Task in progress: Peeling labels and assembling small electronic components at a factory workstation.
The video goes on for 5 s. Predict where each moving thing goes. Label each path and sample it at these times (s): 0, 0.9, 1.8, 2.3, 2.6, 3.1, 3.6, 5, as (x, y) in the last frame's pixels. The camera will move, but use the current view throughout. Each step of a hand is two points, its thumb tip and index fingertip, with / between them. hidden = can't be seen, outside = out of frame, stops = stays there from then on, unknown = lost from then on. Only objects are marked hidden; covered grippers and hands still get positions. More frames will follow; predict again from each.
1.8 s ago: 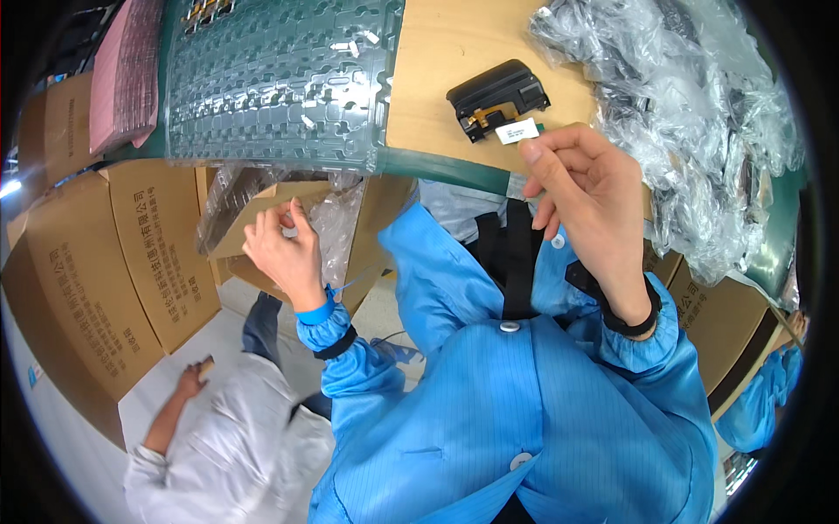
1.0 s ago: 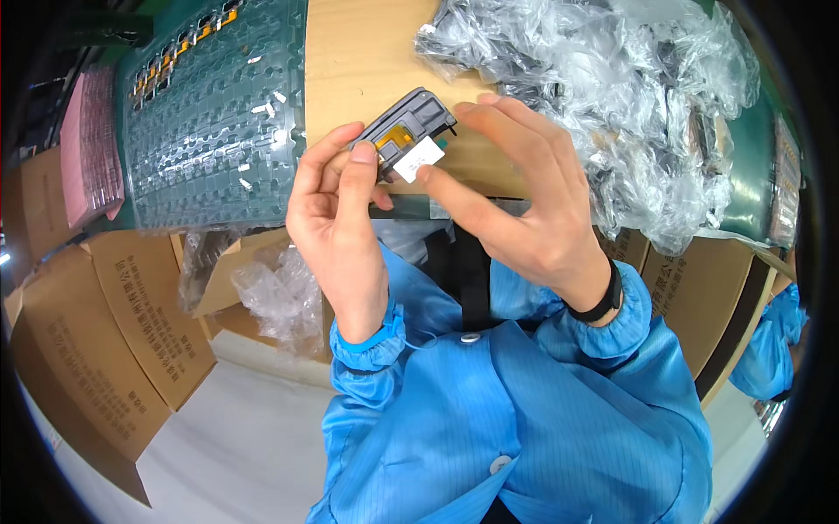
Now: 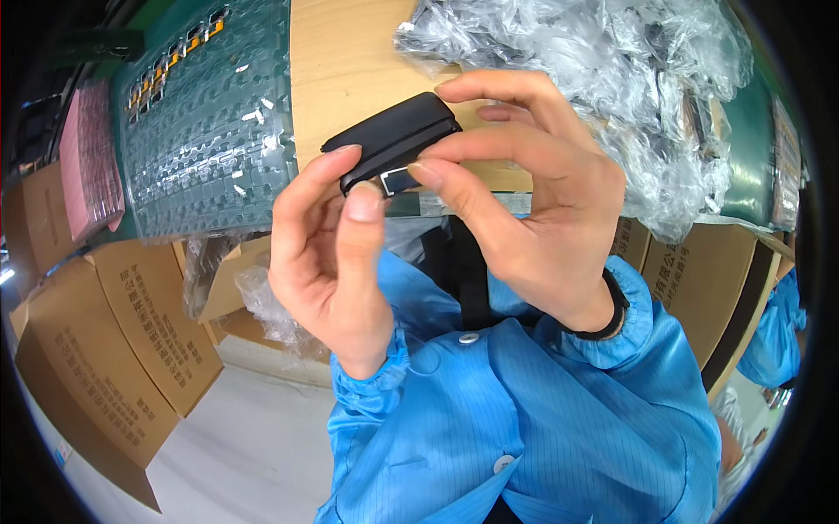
black plastic housing with flex cable and display: (392, 140) (397, 139) outside outside outside outside hidden hidden
black plastic housing: hidden hidden hidden outside (260, 16) (357, 51) (281, 83) (343, 69)
clear plastic bag: hidden hidden hidden outside outside (367, 25) (323, 60) (325, 26)
left hand: (355, 194)/(337, 146) (372, 169)/(319, 143) (301, 262)/(305, 254) (287, 288)/(259, 261) (279, 100)/(237, 49) (348, 83)/(314, 35) (261, 93)/(241, 87) (271, 62)/(211, 22)
right hand: (441, 173)/(440, 145) (419, 148)/(415, 142) outside outside outside outside unknown

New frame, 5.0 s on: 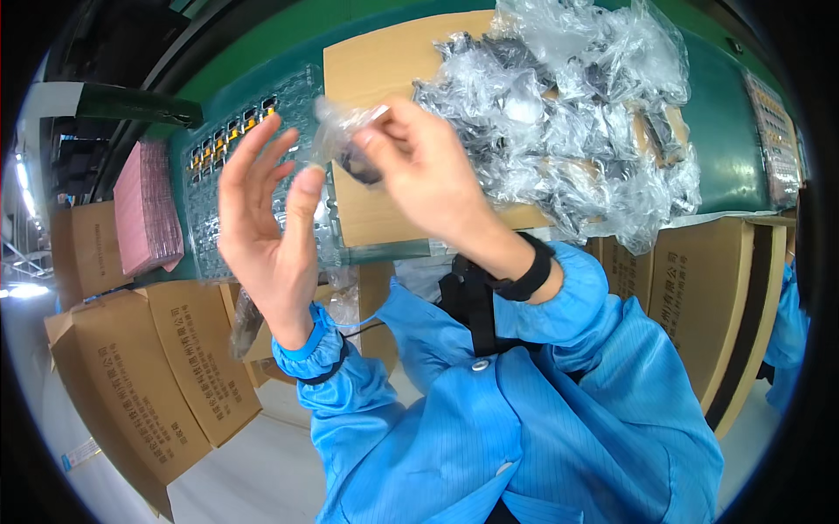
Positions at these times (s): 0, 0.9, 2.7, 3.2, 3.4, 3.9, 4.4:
black plastic housing: (359, 160) (378, 184) (391, 194) stops
clear plastic bag: (345, 131) (235, 313) hidden hidden hidden hidden hidden
small display module with orange flex cable: (215, 163) (215, 163) (315, 249) (369, 279) (373, 282) (392, 327) (432, 328)
left hand: (318, 162)/(278, 134) (219, 335)/(225, 330) (309, 269)/(313, 269) (348, 284)/(343, 269) (352, 281)/(345, 269) (361, 325)/(352, 317) (297, 326)/(286, 326)
right hand: (357, 145)/(357, 137) (405, 202)/(390, 170) (329, 244)/(324, 252) (353, 257)/(371, 270) (356, 267)/(377, 269) (366, 298)/(380, 327) (431, 290)/(450, 304)

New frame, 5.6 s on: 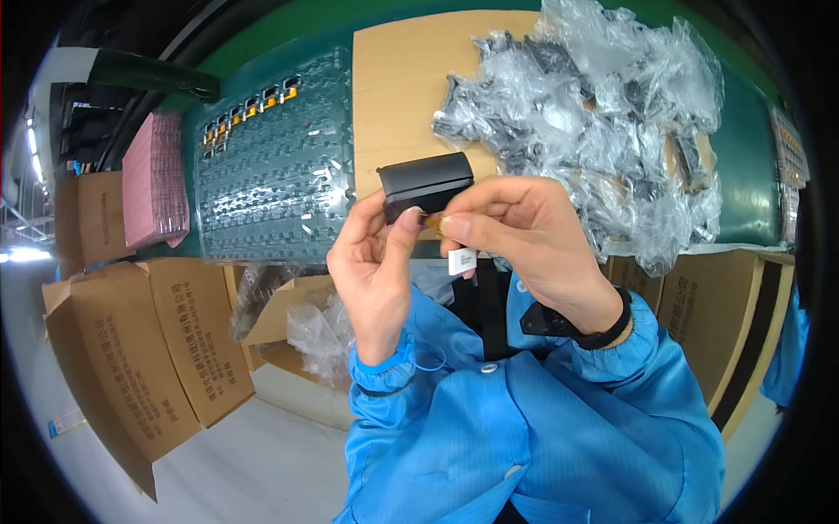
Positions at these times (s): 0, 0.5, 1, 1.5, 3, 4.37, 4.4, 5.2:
black plastic housing: (426, 185) (444, 191) (453, 196) (472, 207) (473, 214) (530, 113) (533, 109) (560, 128)
small display module with orange flex cable: (455, 250) (467, 255) (467, 264) (488, 283) (480, 286) (537, 150) (540, 138) (563, 164)
left hand: (414, 217)/(399, 186) (428, 236)/(418, 202) (435, 240)/(425, 202) (465, 263)/(443, 218) (451, 261)/(442, 230) (469, 147)/(470, 129) (480, 139)/(484, 124) (529, 134)/(519, 129)
right hand: (458, 227)/(444, 227) (457, 225)/(452, 231) (461, 230)/(457, 233) (483, 252)/(488, 248) (477, 267)/(487, 261) (554, 131)/(542, 153) (565, 120)/(551, 142) (597, 134)/(578, 150)

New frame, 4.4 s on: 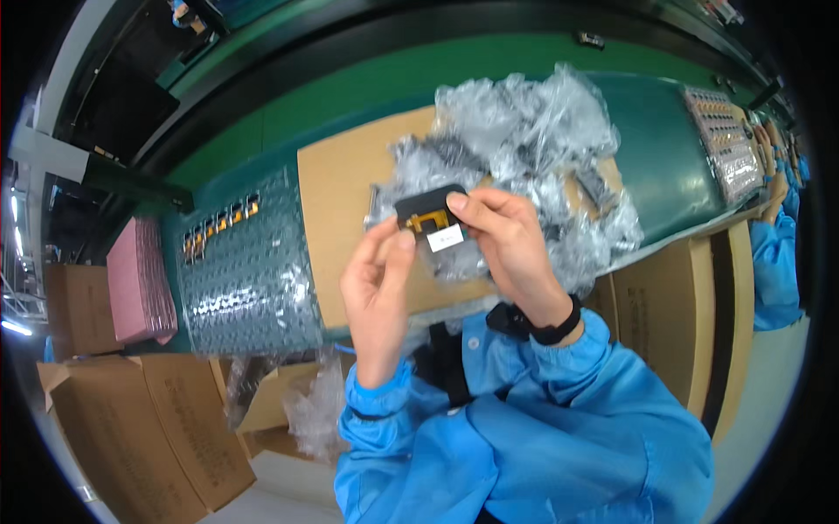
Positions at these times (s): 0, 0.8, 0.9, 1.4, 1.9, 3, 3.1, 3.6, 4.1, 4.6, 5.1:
black plastic housing: (431, 208) (453, 216) (447, 224) (417, 258) (362, 289) (367, 279) (367, 277) (371, 272) (365, 288) (357, 292) (374, 281)
small display module with orange flex cable: (439, 231) (459, 244) (453, 252) (425, 280) (370, 307) (383, 297) (385, 296) (388, 294) (379, 299) (372, 302) (381, 293)
left hand: (393, 243)/(398, 228) (426, 232)/(422, 228) (419, 238)/(417, 234) (382, 273)/(392, 263) (349, 313)/(344, 303) (366, 305)/(362, 302) (372, 300)/(368, 294) (378, 295)/(376, 291) (283, 388)/(284, 387) (294, 395)/(279, 385) (360, 299)/(348, 284)
right hand: (453, 213)/(449, 231) (480, 216)/(470, 231) (475, 219)/(465, 235) (449, 238)/(441, 251) (384, 309)/(380, 320) (387, 306)/(393, 308) (390, 306)/(396, 309) (392, 304)/(403, 313) (390, 305)/(399, 311) (387, 307)/(396, 312) (424, 319)/(419, 311)

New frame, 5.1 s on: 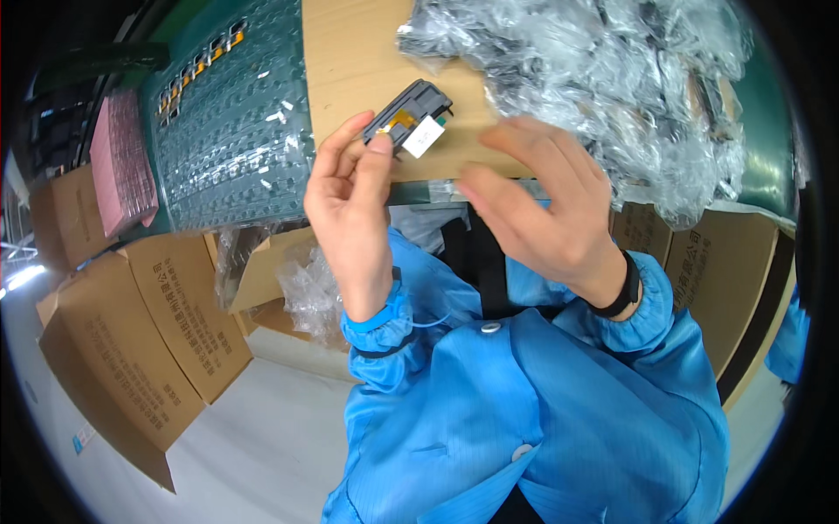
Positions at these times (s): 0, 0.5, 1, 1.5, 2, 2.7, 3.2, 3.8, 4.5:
black plastic housing: (408, 114) (435, 121) (442, 127) (449, 120) (455, 111) outside hidden hidden hidden
small display module with orange flex cable: (417, 134) (431, 162) (446, 166) (453, 152) (440, 150) outside hidden hidden hidden
black plastic housing: hidden hidden hidden hidden hidden hidden (443, 33) outside (369, 33)
clear plastic bag: hidden hidden hidden hidden hidden hidden (452, 33) outside outside
left hand: (382, 140)/(366, 118) (396, 163)/(376, 121) (427, 184)/(399, 151) (412, 157)/(391, 134) (437, 131)/(381, 105) (393, 122)/(405, 99) (359, 245)/(357, 244) (328, 167)/(303, 234) outside
right hand: (481, 185)/(478, 172) (475, 186)/(461, 161) (483, 174)/(488, 149) (483, 148)/(475, 137) (472, 118)/(475, 119) unknown

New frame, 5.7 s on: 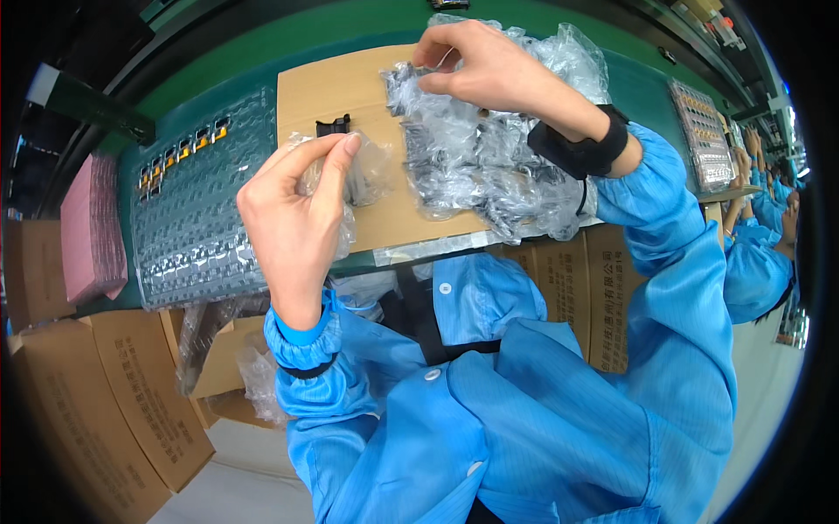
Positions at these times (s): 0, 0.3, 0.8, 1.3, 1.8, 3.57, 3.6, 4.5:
clear plastic bag: (321, 196) (320, 173) (232, 361) (243, 373) hidden hidden hidden hidden
black plastic housing: (357, 181) (405, 150) (377, 149) (421, 152) (348, 220) (326, 213) (326, 213) (348, 212)
clear plastic bag: (364, 168) (364, 138) (244, 360) (254, 370) hidden hidden hidden hidden
small display module with orange flex cable: (159, 185) (159, 185) (159, 185) (159, 185) (163, 178) (289, 294) (289, 297) (417, 229)
left hand: (346, 144)/(336, 147) (301, 90)/(296, 105) (193, 386)/(184, 381) (176, 384)/(165, 376) (164, 182)/(154, 188) (285, 299)/(271, 287) (284, 299)/(269, 288) (344, 227)/(314, 215)
right hand: (422, 91)/(427, 72) (444, 116)/(455, 105) (403, 188)/(402, 171) (426, 177)/(423, 170) (370, 218)/(367, 197) (284, 275)/(293, 293) (284, 277)/(293, 297) (435, 237)/(433, 224)

